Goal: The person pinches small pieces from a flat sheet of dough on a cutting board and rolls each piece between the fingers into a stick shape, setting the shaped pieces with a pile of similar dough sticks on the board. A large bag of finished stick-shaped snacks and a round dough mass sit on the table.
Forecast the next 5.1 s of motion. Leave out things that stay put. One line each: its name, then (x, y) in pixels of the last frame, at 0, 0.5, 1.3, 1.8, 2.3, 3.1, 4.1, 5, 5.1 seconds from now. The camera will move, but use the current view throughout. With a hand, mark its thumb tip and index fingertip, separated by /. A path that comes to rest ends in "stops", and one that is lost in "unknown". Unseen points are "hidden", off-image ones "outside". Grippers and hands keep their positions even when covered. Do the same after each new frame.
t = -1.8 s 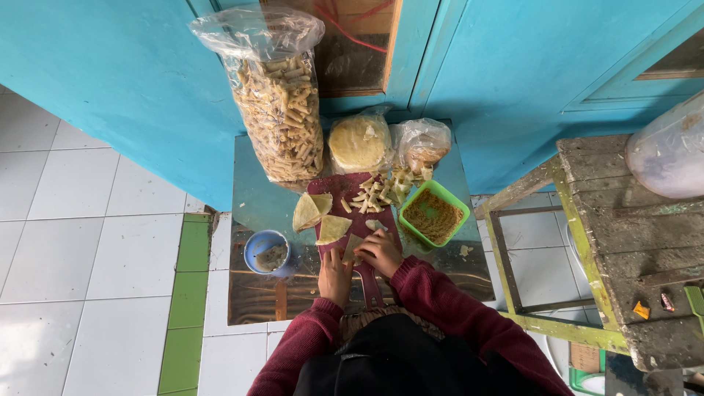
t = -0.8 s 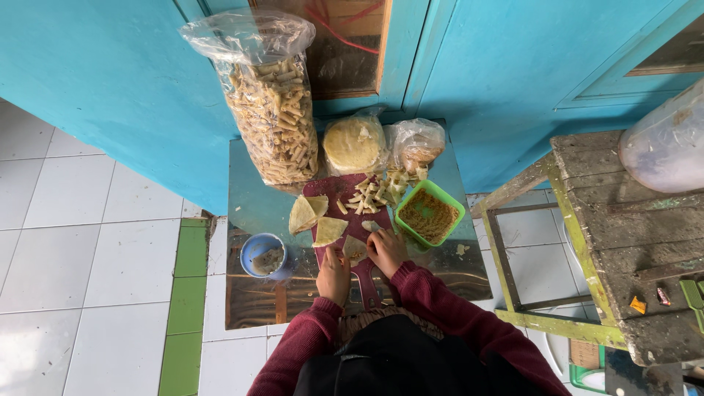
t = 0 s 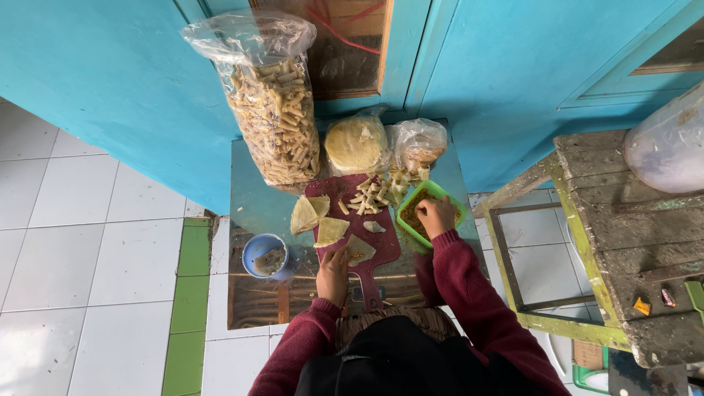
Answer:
left hand: (346, 258)/(345, 246) (360, 256)/(344, 241) (347, 254)/(338, 245) (358, 255)/(352, 243) (358, 258)/(351, 246) (354, 252)/(349, 248) (353, 249)/(352, 245) (348, 260)/(354, 243) (349, 263)/(354, 242)
right hand: (415, 208)/(419, 209) (357, 251)/(359, 249) (371, 247)/(377, 241) (366, 247)/(367, 241) (367, 257)/(360, 252) (356, 248)/(357, 245) (360, 247)/(360, 242) (363, 247)/(359, 243) (367, 253)/(359, 245)

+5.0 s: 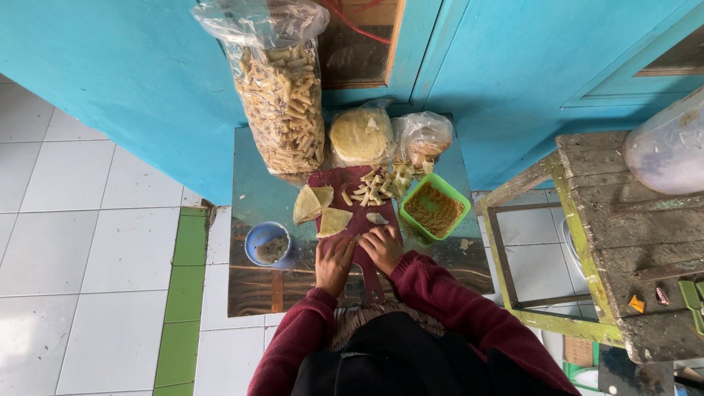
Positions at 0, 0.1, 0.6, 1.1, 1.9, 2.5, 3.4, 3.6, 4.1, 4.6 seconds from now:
thin triangular dough wrapper: hidden hidden hidden hidden (329, 202) (361, 234) stops
small white plastic paste pouch: (376, 218) (376, 218) (376, 218) (376, 218) (376, 218) (366, 219) (363, 223) (368, 218) stops
left hand: (348, 253)/(354, 236) (349, 256)/(354, 235) (340, 230)/(334, 222) (334, 225)/(331, 224) (325, 214)/(321, 214) (357, 250)/(360, 242) (362, 250)/(361, 245) (362, 250)/(362, 247) (359, 249)/(358, 239) (355, 248)/(345, 242)
right hand: (363, 240)/(359, 236) (367, 247)/(359, 238) (358, 233)/(355, 222) (357, 204)/(352, 202) (358, 226)/(349, 221) (373, 220)/(374, 218) (366, 224)/(367, 223) (373, 213)/(375, 216) (410, 201)/(412, 200) (418, 213)/(420, 210)

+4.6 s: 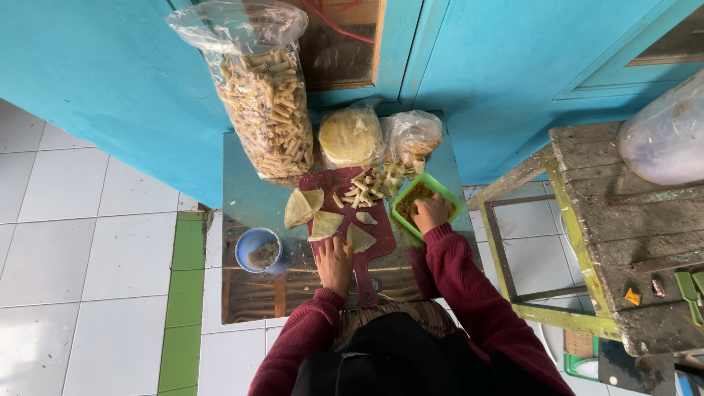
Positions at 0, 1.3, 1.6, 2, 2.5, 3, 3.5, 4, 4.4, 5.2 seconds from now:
right hand: (413, 211)/(416, 208) (355, 240)/(357, 237) (372, 240)/(377, 236) (362, 245)/(364, 237) (362, 255)/(358, 245) (357, 239)/(356, 235) (362, 244)/(362, 240) (359, 235)/(359, 232) (361, 236)/(359, 231) (362, 241)/(355, 233)

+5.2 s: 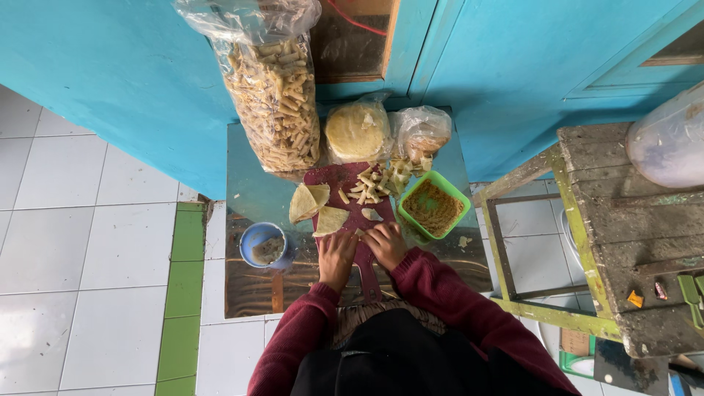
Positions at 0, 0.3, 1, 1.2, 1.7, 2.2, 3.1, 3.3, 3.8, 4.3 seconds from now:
small stack of triangular dough wrappers: (330, 220) (330, 220) (330, 220) (330, 220) (338, 215) (341, 222) stops
left hand: (348, 248)/(354, 232) (341, 245)/(346, 221) (329, 220)/(313, 215) (328, 226)/(316, 226) (333, 223)/(337, 215) (334, 226)/(337, 219) (342, 228)/(342, 220) (347, 225)/(345, 220) (351, 228)/(350, 222) (352, 230)/(348, 224)
right hand: (364, 237)/(358, 229) (363, 236)/(354, 220) (362, 193)/(354, 181) (339, 224)/(333, 218) (346, 225)/(345, 219) (350, 216)/(347, 214) (355, 227)/(354, 224) stops

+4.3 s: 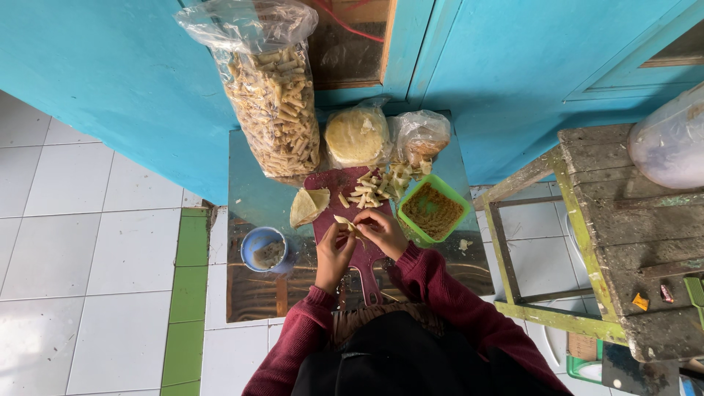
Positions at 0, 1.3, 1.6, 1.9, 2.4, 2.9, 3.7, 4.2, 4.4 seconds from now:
thin triangular dough wrapper: hidden hidden hidden (361, 225) (383, 223) (360, 241) stops
small stack of triangular dough wrappers: (345, 223) (345, 230) (348, 221) (350, 227) (336, 226) (331, 224) stops
left hand: (353, 234)/(350, 228) (335, 227)/(340, 226) (353, 232)/(347, 222) (347, 232)/(347, 224) (324, 223)/(328, 217) (333, 240)/(337, 232) (365, 259)/(369, 246) stops
right hand: (361, 228)/(357, 226) (360, 234)/(355, 228) (360, 232)/(359, 229) (373, 213)/(371, 213) (399, 211)/(397, 211) (375, 228)/(375, 226) (371, 227)/(369, 225) (374, 228)/(371, 228) (373, 232)/(371, 232)

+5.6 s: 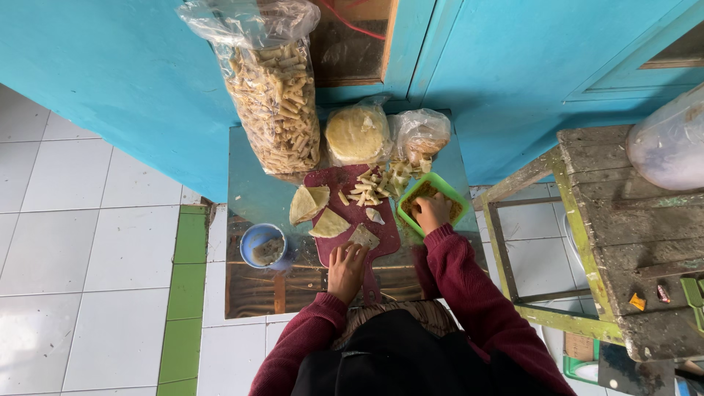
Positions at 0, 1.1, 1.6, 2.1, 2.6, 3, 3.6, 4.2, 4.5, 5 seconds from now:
left hand: (362, 261)/(365, 246) (360, 249)/(347, 247) (358, 247)/(347, 246) (362, 244)/(358, 241) (362, 248)/(355, 240) (355, 250)/(356, 244) (354, 240)/(354, 236) (355, 247)/(356, 234) (356, 241)/(355, 237) (357, 241)/(356, 234)
right hand: (410, 207)/(414, 202) (359, 246)/(357, 242) (363, 239)/(367, 237) (373, 239)/(376, 236) (368, 248)/(362, 243) (362, 251)/(365, 240) (362, 238)/(362, 235) stops

